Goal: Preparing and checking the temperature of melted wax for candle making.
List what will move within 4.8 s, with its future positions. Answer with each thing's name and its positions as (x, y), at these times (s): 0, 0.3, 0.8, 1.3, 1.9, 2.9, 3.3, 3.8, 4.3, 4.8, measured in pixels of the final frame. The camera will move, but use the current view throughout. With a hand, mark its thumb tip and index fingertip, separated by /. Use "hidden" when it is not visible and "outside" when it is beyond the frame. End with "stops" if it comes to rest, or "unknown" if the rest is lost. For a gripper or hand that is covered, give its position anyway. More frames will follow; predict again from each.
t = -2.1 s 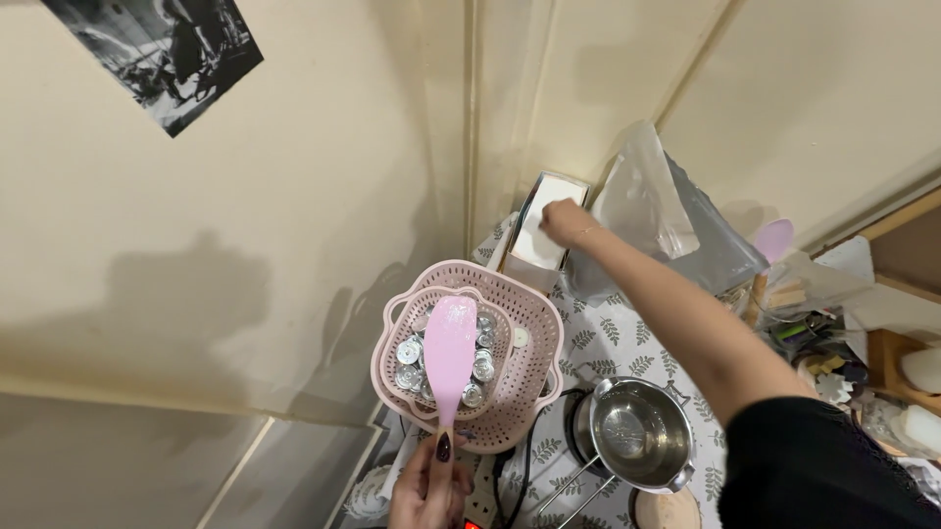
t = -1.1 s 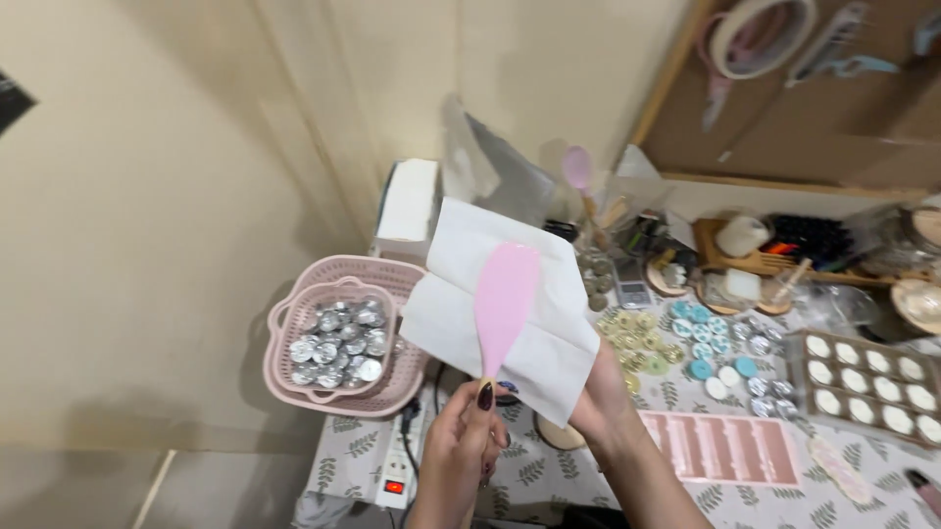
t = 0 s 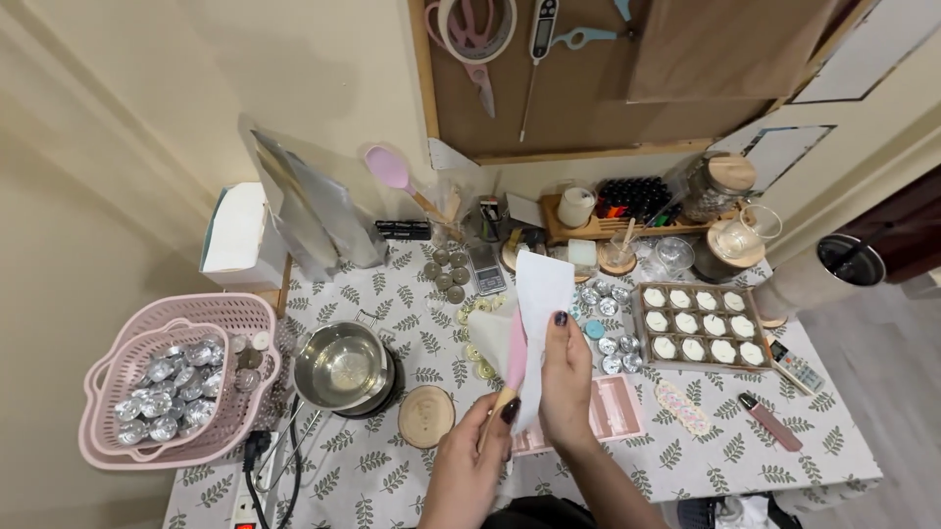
pink silicone spatula with wooden handle: (516, 357) (486, 353) (455, 340) (448, 355) (451, 386) (458, 361) (452, 366) (451, 373) (420, 364) (454, 378)
white paper tissue: (529, 326) (488, 324) (488, 328) (492, 336) (468, 344) (447, 326) (443, 330) (465, 325) (495, 326) (510, 376)
left hand: (505, 417)/(507, 400) (467, 412)/(461, 384) (436, 418)/(452, 404) (425, 437)/(441, 418) (434, 447)/(455, 431) (423, 437)/(441, 461) (427, 430)/(451, 450) (423, 450)/(447, 475) (382, 459)/(413, 472) (388, 458)/(393, 411)
right hand: (559, 320)/(531, 317) (466, 379)/(522, 298) (542, 311)/(486, 306) (500, 345)/(488, 335) (486, 364)/(473, 349) (496, 355)/(473, 331) (467, 347)/(447, 340) (488, 330)/(472, 325) (499, 325)/(496, 312) (507, 355)/(480, 343)

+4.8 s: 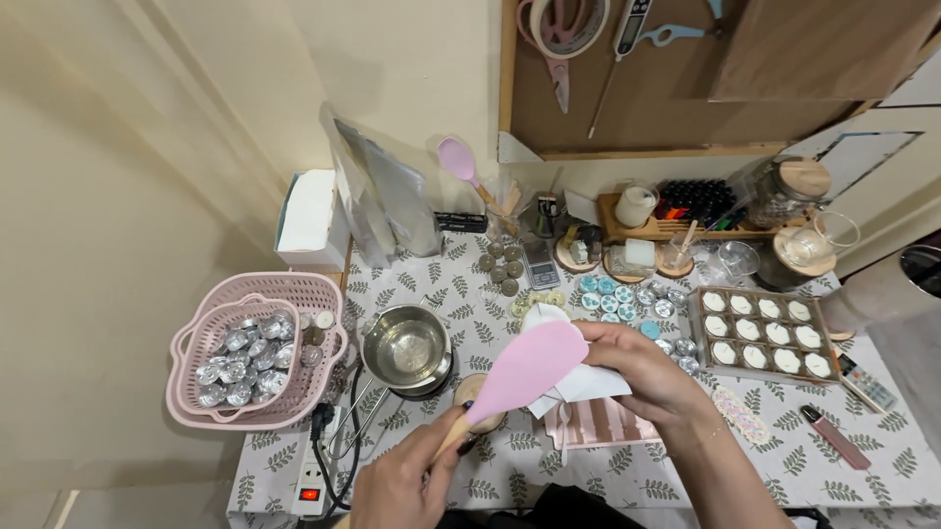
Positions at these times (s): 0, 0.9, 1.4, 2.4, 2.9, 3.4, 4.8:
pink silicone spatula with wooden handle: (518, 376) (519, 380) (492, 389) (503, 437) (490, 401) (510, 396) (518, 378)
white paper tissue: (576, 379) (560, 358) (565, 299) (568, 419) (519, 392) (581, 355) (573, 374)
left hand: (450, 448)/(457, 402) (471, 457)/(489, 481) (442, 460)/(467, 488) (442, 515)/(448, 466) (461, 472)/(456, 433) (463, 478)/(460, 432) (471, 454)/(491, 479)
right hand: (575, 358)/(546, 343) (564, 335)/(536, 330) (587, 300)/(559, 281) (540, 401)/(545, 393) (513, 417)/(506, 397) (590, 339)/(575, 323) (569, 357)/(556, 345)

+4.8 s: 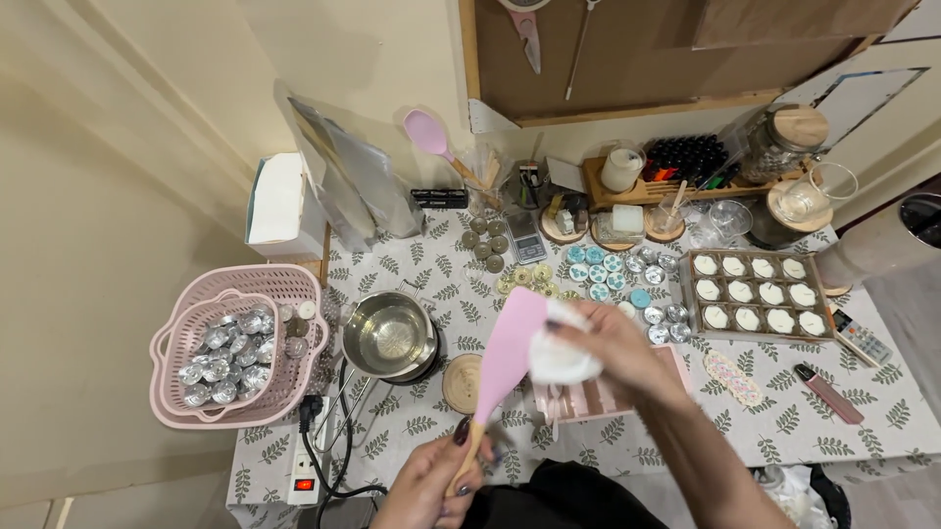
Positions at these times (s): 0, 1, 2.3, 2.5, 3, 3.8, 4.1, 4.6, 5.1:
pink silicone spatula with wooden handle: (504, 357) (509, 387) (530, 323) (443, 214) (455, 111) (455, 149) stops
white paper tissue: (560, 350) (546, 352) (636, 266) (670, 291) (690, 364) (632, 267) (629, 106) (628, 67) (637, 30)
digital probe thermometer: (587, 18) (587, 18) (587, 18) (587, 18) (587, 18) (587, 18) (587, 18) outside outside
left hand: (462, 437)/(484, 460) (461, 459)/(483, 485) (499, 403)/(525, 407) (480, 285)/(487, 264) (478, 131)/(468, 129) (406, 389)/(358, 378) (408, 349)/(351, 335) (348, 408)/(306, 405) (390, 389)/(353, 372)
right hand: (554, 333)/(542, 321) (534, 368)/(523, 317) (652, 266)/(642, 254) (690, 282)/(680, 271) (711, 354)/(706, 338) (632, 248)/(617, 244) (616, 47)/(623, 33) outside outside

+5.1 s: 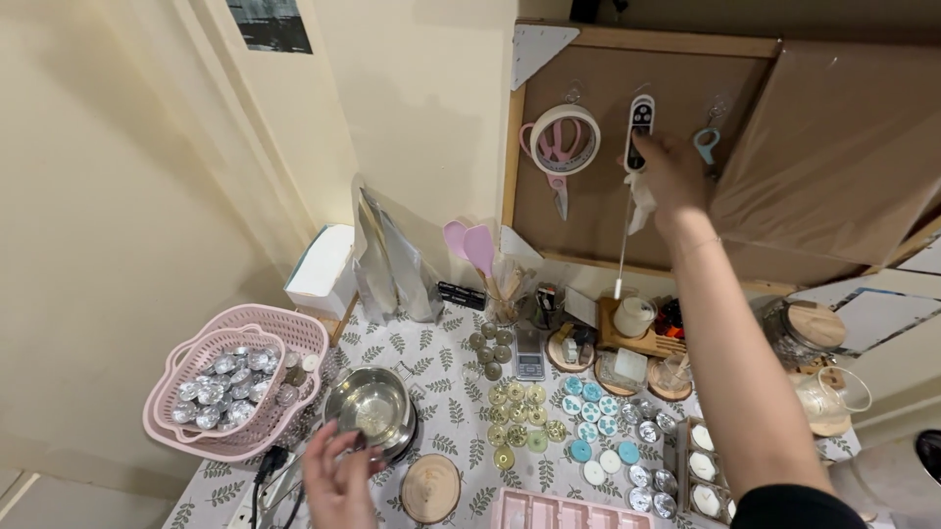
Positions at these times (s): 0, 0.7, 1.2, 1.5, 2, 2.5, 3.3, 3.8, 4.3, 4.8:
white paper tissue: (640, 203) (521, 400) (515, 361) (496, 354) (461, 354) (463, 361) stops
digital probe thermometer: (637, 147) (483, 373) (486, 343) (463, 328) (432, 346) stops
left hand: (356, 452)/(331, 426) (393, 521)/(396, 502) (338, 511)/(344, 506) (205, 502)/(224, 503) (185, 491)/(207, 489) (187, 489)/(202, 460) (189, 480)/(194, 467) (193, 486)/(197, 473) (197, 485)/(200, 474) (301, 509)/(311, 511)
right hand: (638, 138)/(629, 147) (507, 348)/(492, 340) (519, 317)/(514, 314) (496, 313)/(491, 317) (455, 333)/(455, 338) (455, 340)/(457, 340) stops

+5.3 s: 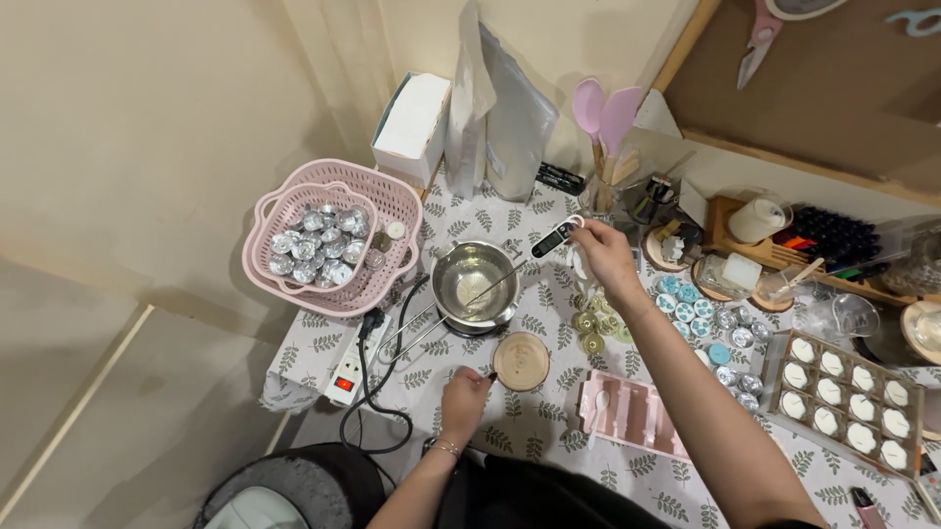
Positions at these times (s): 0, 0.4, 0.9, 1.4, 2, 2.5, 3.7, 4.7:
left hand: (488, 379)/(479, 382) (499, 345)/(440, 329) (498, 341)/(444, 331) (488, 344)/(441, 328) (487, 343)/(437, 324) (496, 343)/(437, 324) (492, 354)/(439, 326) (448, 382)/(435, 348)
right hand: (575, 232)/(568, 239) (568, 231)/(561, 232) (570, 230)/(563, 232) (573, 228)/(566, 231) (571, 224)/(563, 227) (569, 221)/(562, 228) (574, 223)/(566, 225) (567, 220)/(563, 213)

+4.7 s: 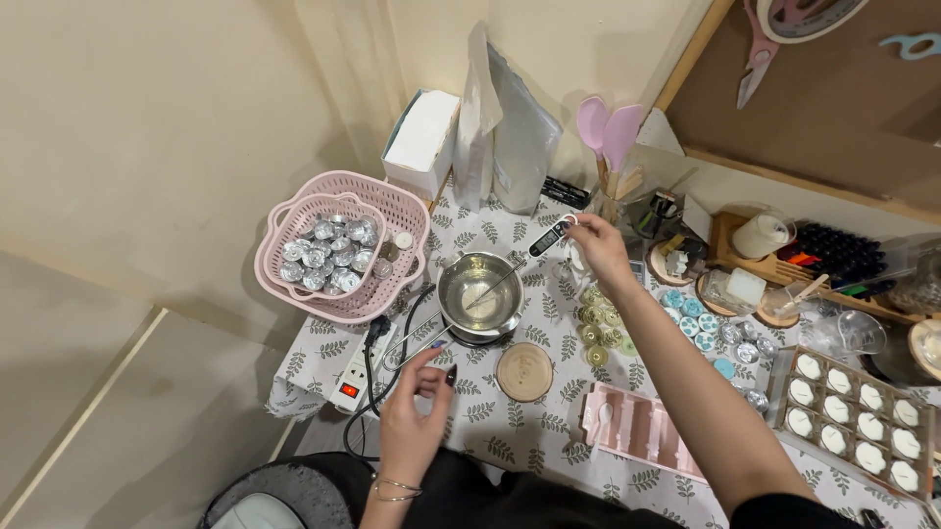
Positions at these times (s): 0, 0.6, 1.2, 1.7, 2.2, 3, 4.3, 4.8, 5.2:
left hand: (449, 383)/(438, 350) (403, 375)/(391, 342) (367, 366)/(378, 365) (89, 461)/(171, 389) (49, 402)/(82, 395) (344, 333)/(339, 320) (336, 344)/(332, 331) stops

